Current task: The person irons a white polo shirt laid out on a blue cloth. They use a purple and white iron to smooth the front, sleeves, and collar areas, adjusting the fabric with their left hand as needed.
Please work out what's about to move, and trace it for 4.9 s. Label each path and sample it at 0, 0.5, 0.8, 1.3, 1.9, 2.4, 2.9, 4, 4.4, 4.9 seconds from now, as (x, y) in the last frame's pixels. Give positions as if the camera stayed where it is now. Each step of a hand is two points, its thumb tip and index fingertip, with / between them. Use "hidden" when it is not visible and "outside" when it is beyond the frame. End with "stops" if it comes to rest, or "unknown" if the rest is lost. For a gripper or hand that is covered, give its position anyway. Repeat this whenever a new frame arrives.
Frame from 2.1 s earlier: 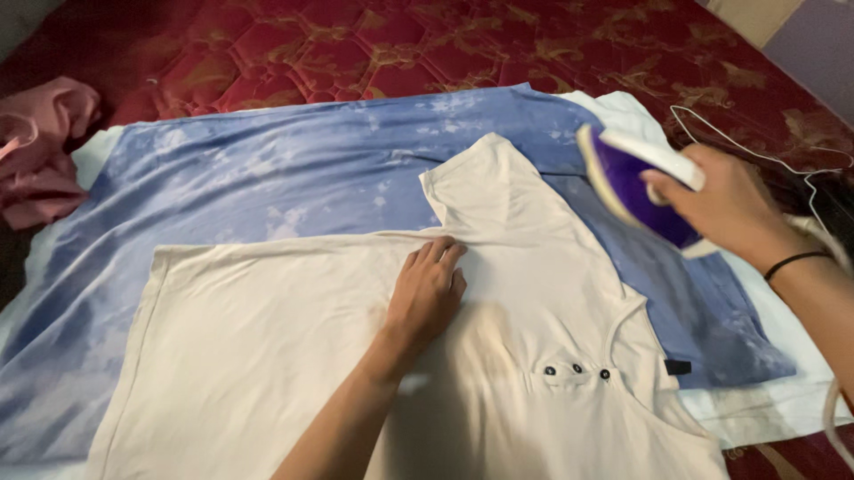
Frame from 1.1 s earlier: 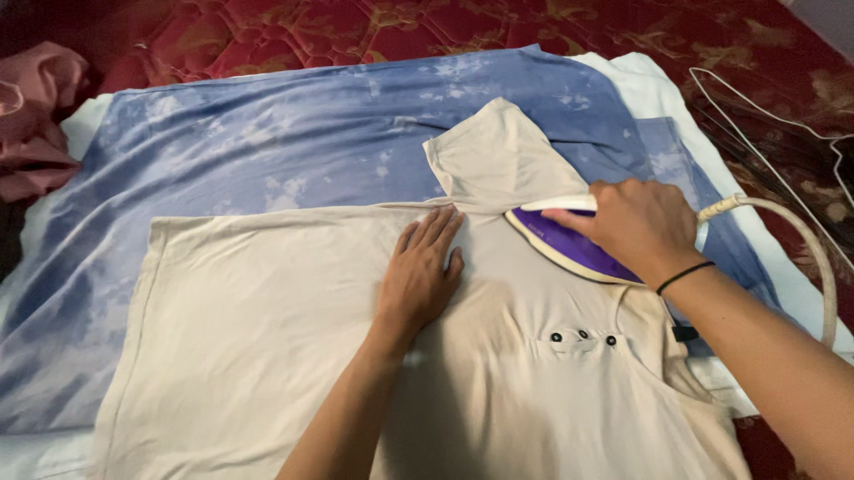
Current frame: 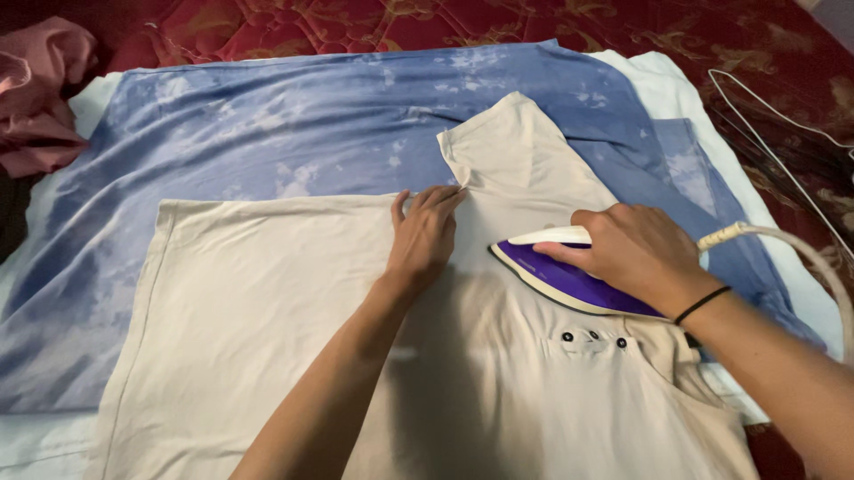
purple and white iron: (582, 272) (560, 243) (560, 261) (533, 274) (522, 248) (515, 254) (515, 242) (529, 268) (496, 240) (520, 273)
left hand: (446, 221)/(462, 194) (445, 255)/(458, 221) (427, 263)/(433, 221) (427, 263)/(428, 218) (425, 263)/(425, 219) (425, 261)/(421, 217) (422, 259)/(419, 215) (418, 256)/(415, 214) (415, 256)/(415, 215) (405, 268)/(413, 224)
right hand: (542, 253)/(586, 247) (518, 207)/(571, 220) (515, 235)/(575, 245) (489, 250)/(542, 252) (483, 210)/(537, 223) (475, 227)/(520, 217) (480, 206)/(470, 180) (482, 232)/(470, 216) (462, 198)/(461, 185) (477, 232)/(474, 217)

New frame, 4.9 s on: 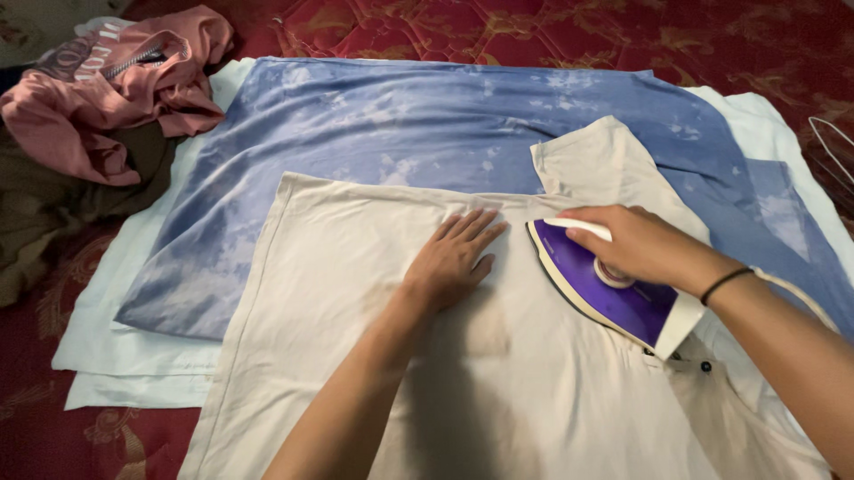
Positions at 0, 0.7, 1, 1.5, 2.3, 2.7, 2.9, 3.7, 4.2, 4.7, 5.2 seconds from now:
purple and white iron: (608, 281) (564, 246) (574, 259) (573, 287) (563, 255) (541, 267) (533, 262) (525, 238) (455, 238) (399, 230) (328, 205)
left hand: (490, 261)/(502, 222) (483, 260)/(494, 221) (484, 257)/(492, 214) (484, 253)/(485, 208) (482, 247)/(479, 203) (477, 240)/(475, 199) (477, 240)/(474, 193) (393, 234)/(393, 190) (274, 193)/(267, 166) (266, 174)/(264, 175) (266, 174)/(263, 175)
right hand: (571, 235)/(566, 222) (540, 203)/(534, 187) (539, 216)/(536, 203) (538, 249)/(531, 227) (525, 217)/(519, 207) (500, 237)/(502, 220) (497, 228)/(501, 209) (481, 217)/(487, 204) (411, 220)/(416, 206) (351, 208)/(361, 195) (281, 179)/(297, 165)

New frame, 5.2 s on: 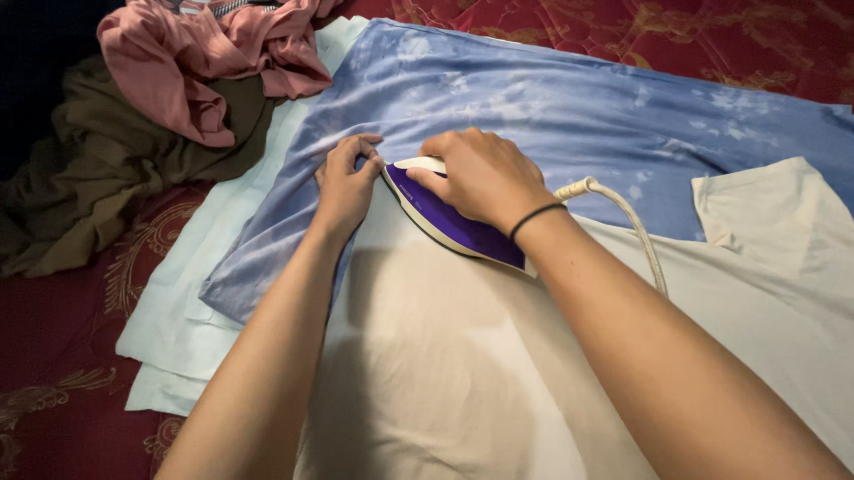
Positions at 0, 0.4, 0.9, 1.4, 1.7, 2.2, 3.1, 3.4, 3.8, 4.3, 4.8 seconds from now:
purple and white iron: (454, 213) (453, 239) (437, 309) (536, 315) (622, 332) (669, 349) (622, 278) (620, 270) (622, 282) (591, 304) (555, 266)
left hand: (379, 162)/(374, 162) (378, 161)/(373, 158) (381, 159)/(375, 151) (436, 205)/(438, 194) (455, 243)/(462, 209) (465, 242)/(462, 192) (452, 189)/(450, 171) (450, 186)/(446, 171) (514, 232)/(524, 209) (422, 233)/(430, 186) (422, 238)/(427, 189)
right hand: (410, 176)/(426, 160) (393, 214)/(406, 210) (379, 296)/(389, 272) (483, 294)/(481, 268) (569, 306)/(561, 276) (621, 313)/(623, 286) (588, 231)/(612, 220) (586, 219)/(603, 214) (573, 245)/(597, 250) (547, 267)/(570, 250) (514, 227)/(549, 219)

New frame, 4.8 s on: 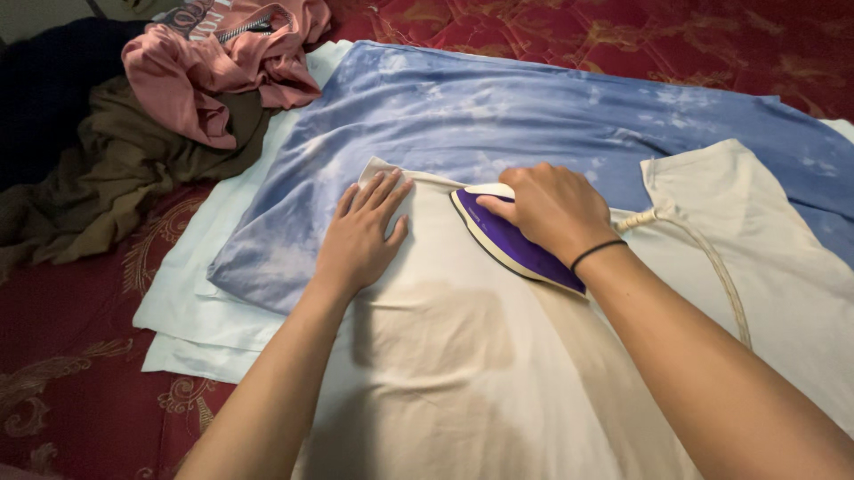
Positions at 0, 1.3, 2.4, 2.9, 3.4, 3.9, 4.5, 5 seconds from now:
purple and white iron: (516, 237) (696, 274) (822, 336) outside outside outside (845, 293) (848, 258)
left hand: (405, 221)/(408, 179) (404, 218)/(410, 177) (525, 230)/(528, 199) (675, 268)/(687, 239) (701, 248)/(705, 215) (700, 230)/(686, 198) stops
right hand: (480, 204)/(511, 199) (654, 239)/(678, 229) (751, 298)/(771, 299) (820, 301)/(838, 293) (837, 242)/outside (830, 269)/(852, 284) (812, 244)/(843, 246) (819, 202)/(850, 221)

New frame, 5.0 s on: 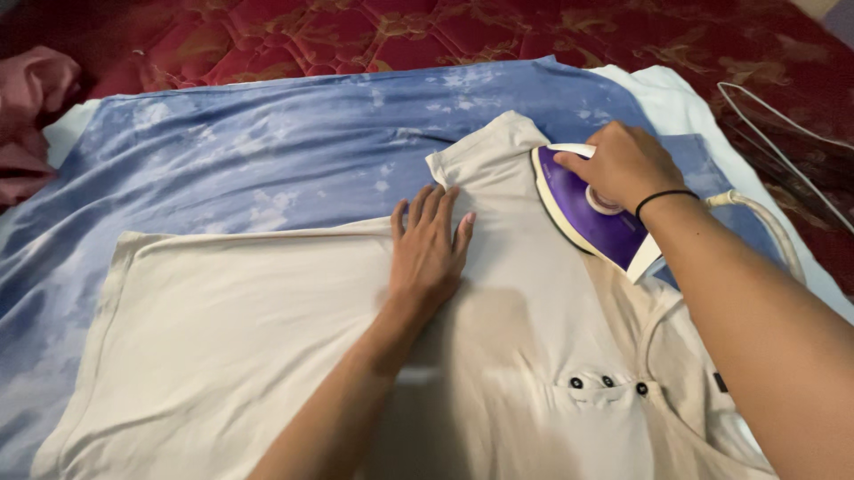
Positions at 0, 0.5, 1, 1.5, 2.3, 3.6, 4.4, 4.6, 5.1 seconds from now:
purple and white iron: (595, 208) (612, 225) (600, 219) (578, 183) (594, 245) (523, 224) (550, 268) (544, 271) (519, 249)
left hand: (469, 219)/(451, 188) (510, 145)/(503, 137) (501, 106)/(511, 117) (519, 107)/(519, 101) (449, 229)/(448, 204) (453, 241)/(458, 234) (458, 235)/(449, 207) (461, 238)/(444, 207) (447, 238)/(439, 209)
right hand: (558, 164)/(589, 173) (565, 188)/(594, 197) (567, 181)/(595, 179) (551, 142)/(580, 140) (547, 215)/(574, 216) (483, 193)/(518, 187) (495, 246)/(523, 234) (491, 244)/(525, 227) (476, 215)/(513, 204)

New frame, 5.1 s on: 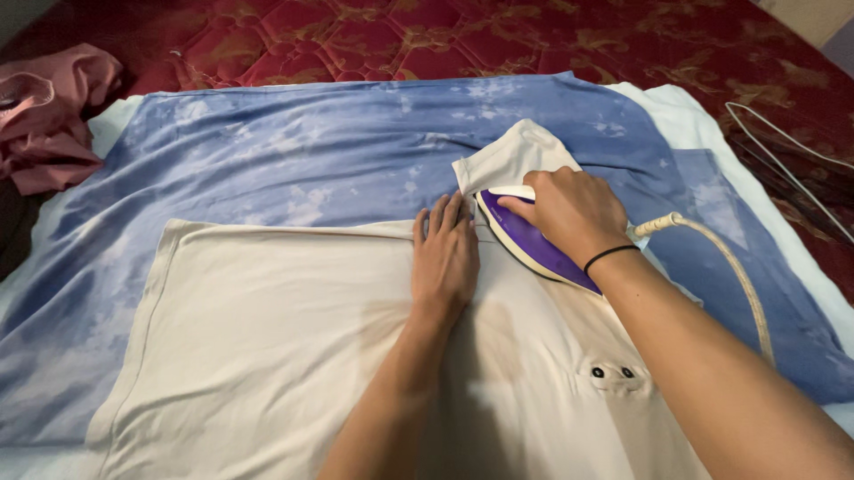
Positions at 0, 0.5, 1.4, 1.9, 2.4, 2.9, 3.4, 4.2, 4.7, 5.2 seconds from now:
purple and white iron: (539, 239) (526, 224) (544, 247) (535, 205) (553, 200) (555, 220) (557, 190) (589, 207) (580, 212) (576, 184)
left hand: (472, 228)/(464, 202) (477, 223)/(469, 197) (473, 188)/(460, 166) (479, 210)/(453, 158) (476, 208)/(477, 157) (483, 206)/(464, 166) (482, 203)/(460, 161) (491, 209)/(494, 177) (490, 212)/(484, 177) (489, 208)/(481, 175)
right hand: (501, 206)/(534, 198) (487, 190)/(512, 187) (506, 206)/(535, 198) (501, 172)/(530, 164) (516, 166)/(538, 158) (520, 190)/(547, 179) (526, 160)/(555, 151) (545, 177)/(570, 176) (547, 181)/(576, 174) (550, 148)/(580, 149)

